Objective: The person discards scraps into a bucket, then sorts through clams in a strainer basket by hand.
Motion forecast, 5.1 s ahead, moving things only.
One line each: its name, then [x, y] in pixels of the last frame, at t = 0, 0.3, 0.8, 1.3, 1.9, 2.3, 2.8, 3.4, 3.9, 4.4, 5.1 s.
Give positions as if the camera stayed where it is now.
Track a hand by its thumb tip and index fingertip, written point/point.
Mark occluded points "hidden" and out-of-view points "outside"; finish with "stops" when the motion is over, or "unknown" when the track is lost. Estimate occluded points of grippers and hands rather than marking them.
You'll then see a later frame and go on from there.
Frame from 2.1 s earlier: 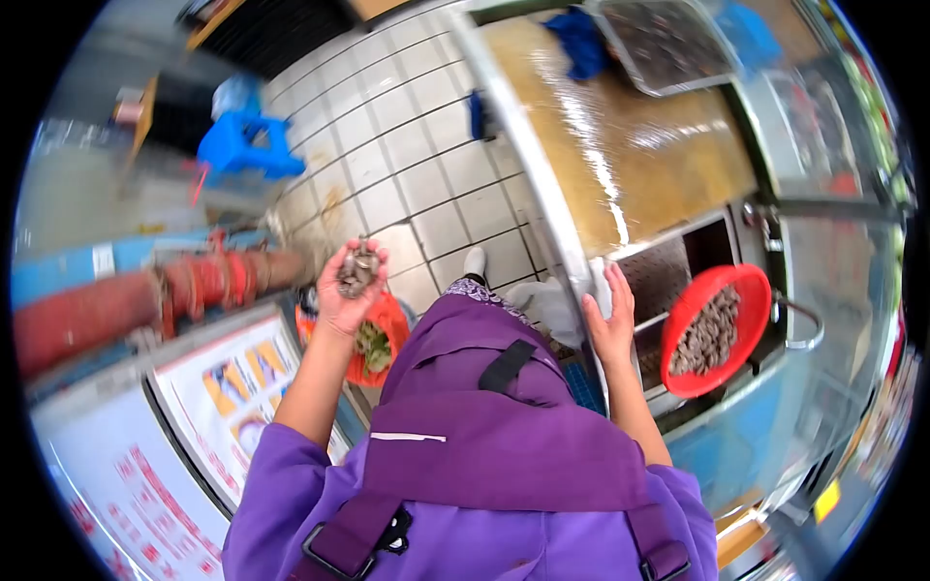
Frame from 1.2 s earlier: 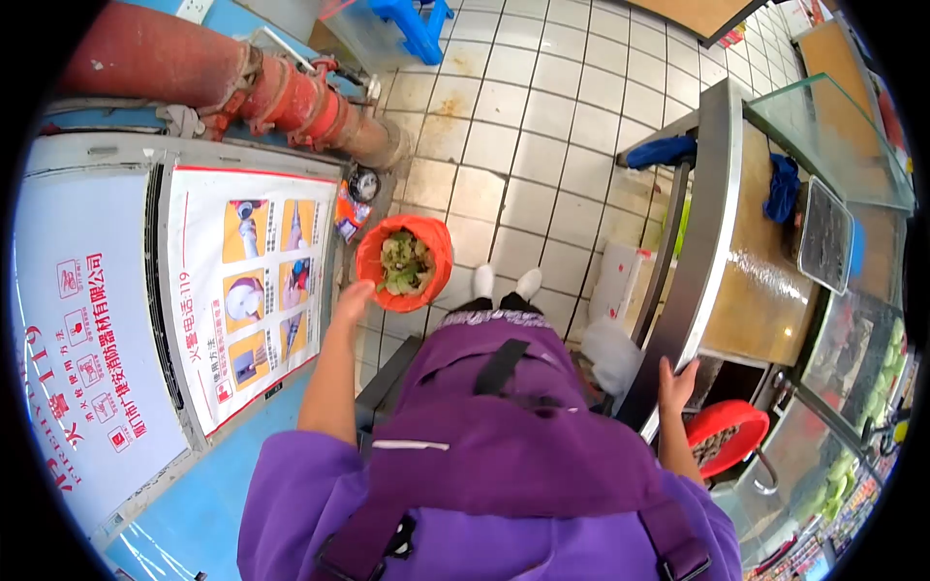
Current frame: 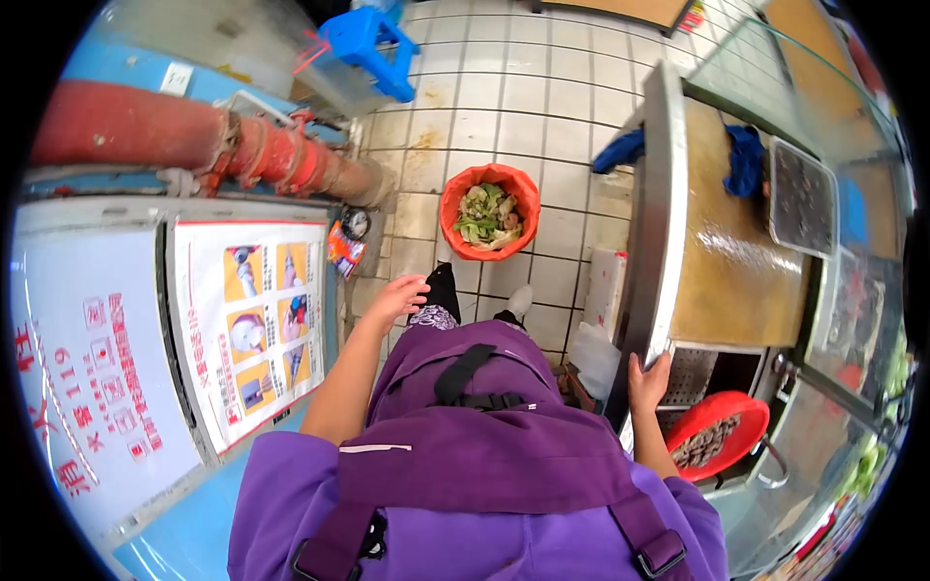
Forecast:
red strainer basket of clams: [715, 434] [715, 434] [715, 434] [718, 426] [694, 396] stops
left hand: [420, 280]/[423, 279] [493, 256]/[493, 256] [693, 377]/[688, 366] [709, 397]/[708, 396] [690, 348]/[687, 348] [707, 355]/[707, 344] [713, 363]/[705, 374] [722, 360]/[712, 371] [719, 355]/[712, 366] [719, 355]/[712, 366] [717, 369]/[709, 383]
right hand: [634, 357]/[658, 351] [626, 358]/[651, 351] [668, 453]/[674, 454] [704, 449]/[723, 445] [716, 377]/[726, 372] [728, 379]/[727, 371] [713, 380]/[722, 373] [711, 364]/[731, 359] [710, 407]/[724, 407] [682, 430]/[693, 419] [721, 387]/[722, 391]

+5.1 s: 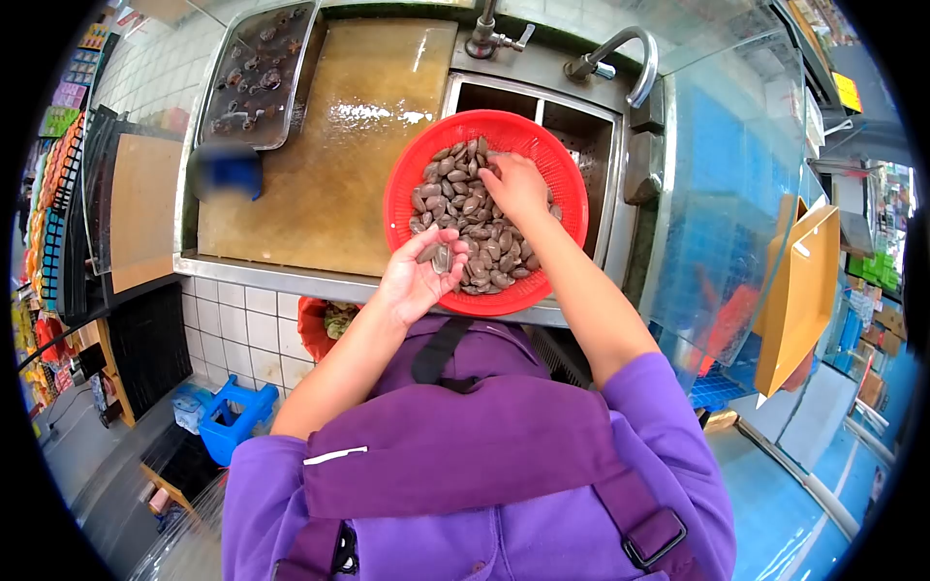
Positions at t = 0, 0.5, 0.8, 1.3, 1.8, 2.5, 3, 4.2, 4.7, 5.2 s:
handful of clams: [440, 257] [425, 248] [411, 256] [412, 256] [418, 261] [442, 290] [371, 314] hidden hidden hidden
left hand: [427, 229]/[451, 234] [413, 214]/[436, 216] [405, 221]/[424, 229] [406, 223]/[428, 226] [407, 230]/[428, 228] [434, 260]/[448, 268] [353, 295]/[369, 287] [462, 278]/[458, 223] [456, 245]/[466, 218] [498, 263]/[499, 253]
right hand: [483, 172]/[495, 160] [494, 225]/[496, 213] [480, 239]/[484, 225] [488, 232]/[488, 225] [477, 249]/[479, 233] [544, 193]/[542, 172] [380, 311]/[364, 282] [536, 252]/[544, 221] [538, 249]/[540, 243] [547, 224]/[553, 204]

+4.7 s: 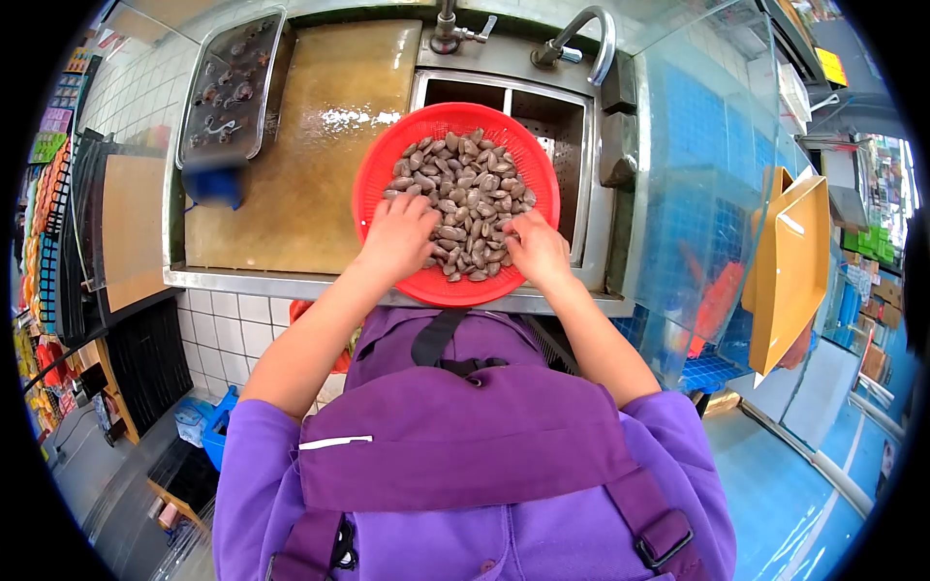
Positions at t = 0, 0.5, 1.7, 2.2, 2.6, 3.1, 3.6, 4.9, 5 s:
left hand: [428, 238]/[435, 211] [471, 253]/[472, 243] [383, 227]/[390, 208] [390, 225]/[398, 199] [441, 189]/[429, 183] [392, 211]/[402, 223] [380, 212]/[393, 214] [372, 214]/[387, 217] [372, 216]/[387, 218]
right hand: [511, 237]/[512, 232] [518, 212]/[524, 191] [430, 256]/[413, 241] [516, 214]/[528, 184] [490, 220]/[492, 201] [446, 241]/[446, 235] [441, 246]/[438, 241] [432, 254]/[417, 227] [445, 278]/[431, 257]

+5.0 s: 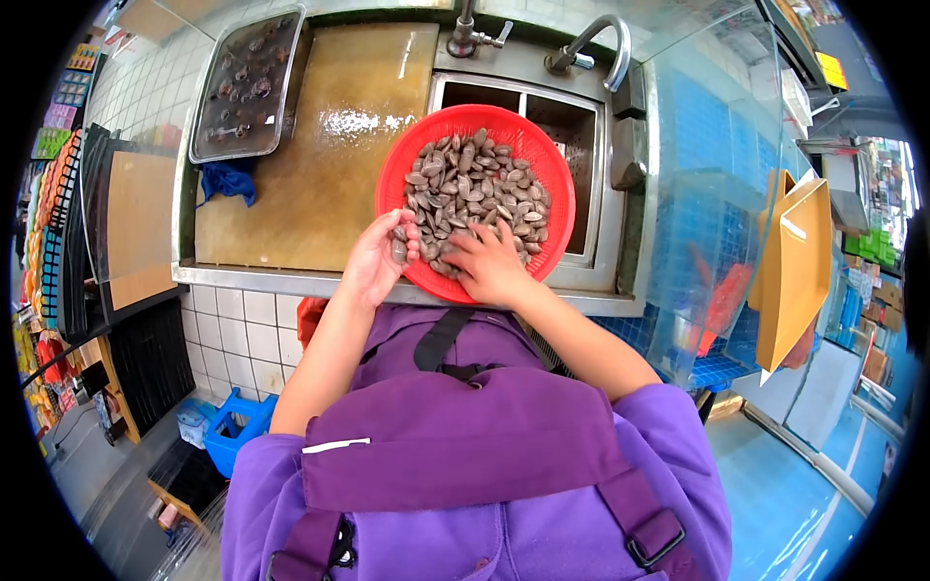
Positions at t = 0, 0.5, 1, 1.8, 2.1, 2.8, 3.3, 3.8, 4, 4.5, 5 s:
handful of clams: [398, 245] [399, 248] [424, 232] [387, 236] [386, 238] [408, 256] [432, 267] [401, 283] [387, 280] [376, 281] [313, 370]
left hand: [395, 212]/[409, 215] [394, 214]/[410, 218] [405, 187]/[431, 200] [386, 202]/[399, 219] [386, 204]/[404, 212] [403, 228]/[420, 237] [431, 227]/[454, 235] [392, 247]/[414, 254] [377, 244]/[404, 244] [361, 251]/[387, 243] [297, 352]/[308, 352]
right hand: [463, 276]/[449, 255] [469, 176]/[473, 158] [469, 187]/[472, 162] [533, 224]/[535, 212] [527, 217]/[527, 208] [448, 234]/[450, 222] [510, 211]/[514, 202] [408, 208]/[413, 199] [441, 198]/[445, 198] [399, 243]/[403, 216] [434, 212]/[433, 189]

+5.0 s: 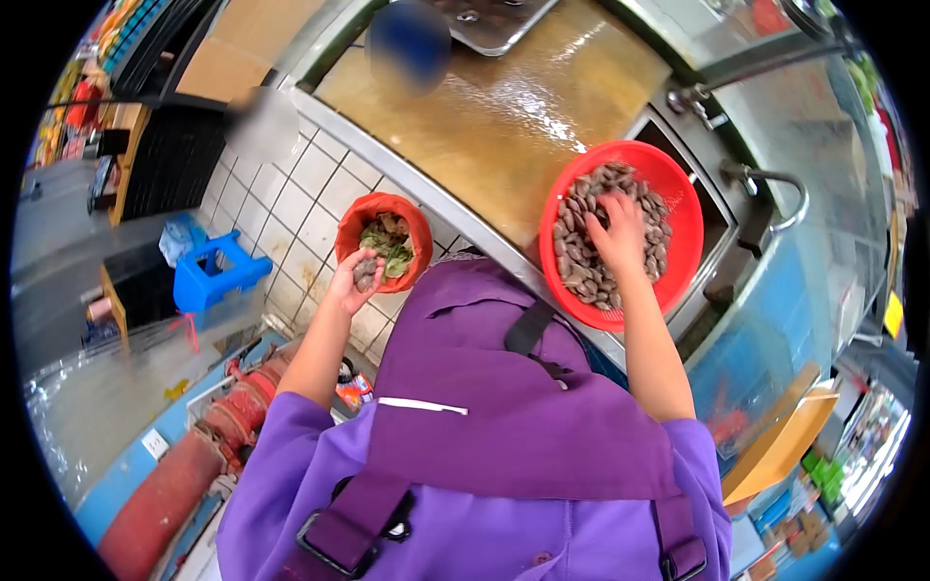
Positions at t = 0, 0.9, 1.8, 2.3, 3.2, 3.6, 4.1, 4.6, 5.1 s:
red strainer basket of clams: [620, 235] [620, 235] [620, 235] [626, 231] [637, 222] [633, 225] [620, 234] [631, 237] [631, 237]
left hand: [360, 245]/[371, 252] [573, 214]/[579, 205] [585, 242]/[605, 226] [569, 225]/[563, 215] [561, 216]/[566, 206] [562, 215]/[566, 213] [555, 229]/[557, 224] [568, 203]/[551, 179] [606, 237]/[609, 253]
right hand: [589, 217]/[601, 199] [661, 255]/[665, 241] [606, 266]/[620, 236] [651, 295]/[665, 283] [662, 293]/[677, 274] [657, 295]/[671, 278] [646, 297]/[658, 285] [609, 289]/[617, 291] [630, 225]/[632, 214]

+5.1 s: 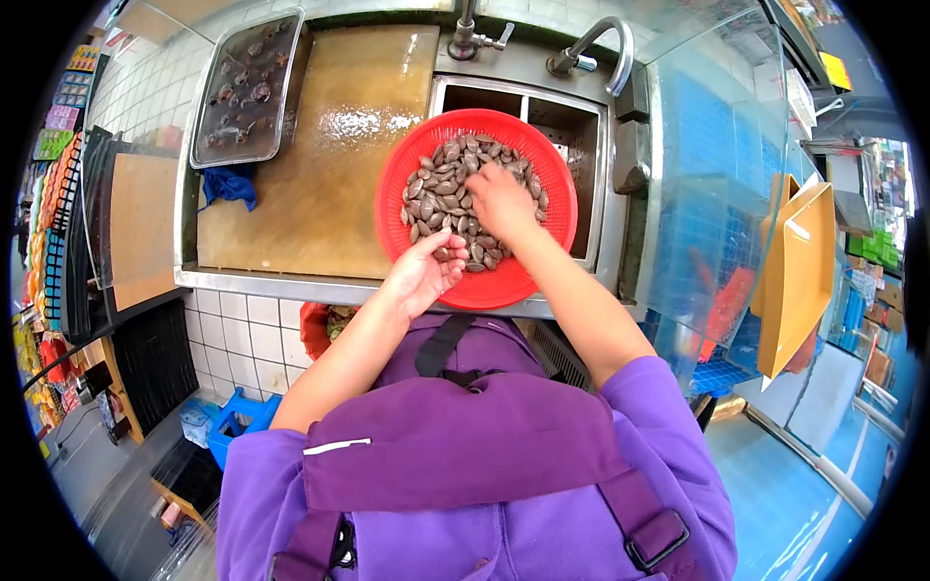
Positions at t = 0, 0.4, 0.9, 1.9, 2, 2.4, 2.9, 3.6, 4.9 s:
handful of clams: [442, 253] [438, 218] [423, 233] [393, 267] [397, 265] [395, 265] [420, 267] [414, 268] [399, 265]
left hand: [443, 231]/[458, 241] [443, 215]/[446, 201] [463, 246]/[466, 228] [392, 234]/[406, 249] [397, 232]/[412, 247] [397, 231]/[412, 245] [413, 238]/[430, 252] [410, 239]/[428, 249] [397, 238]/[400, 258]
right hand: [477, 195]/[473, 184] [520, 218]/[516, 206] [532, 186]/[533, 188] [434, 250]/[426, 230] [460, 253]/[454, 229] [538, 233]/[536, 216] [502, 182]/[513, 159] [514, 198]/[518, 190] [510, 195]/[502, 172]

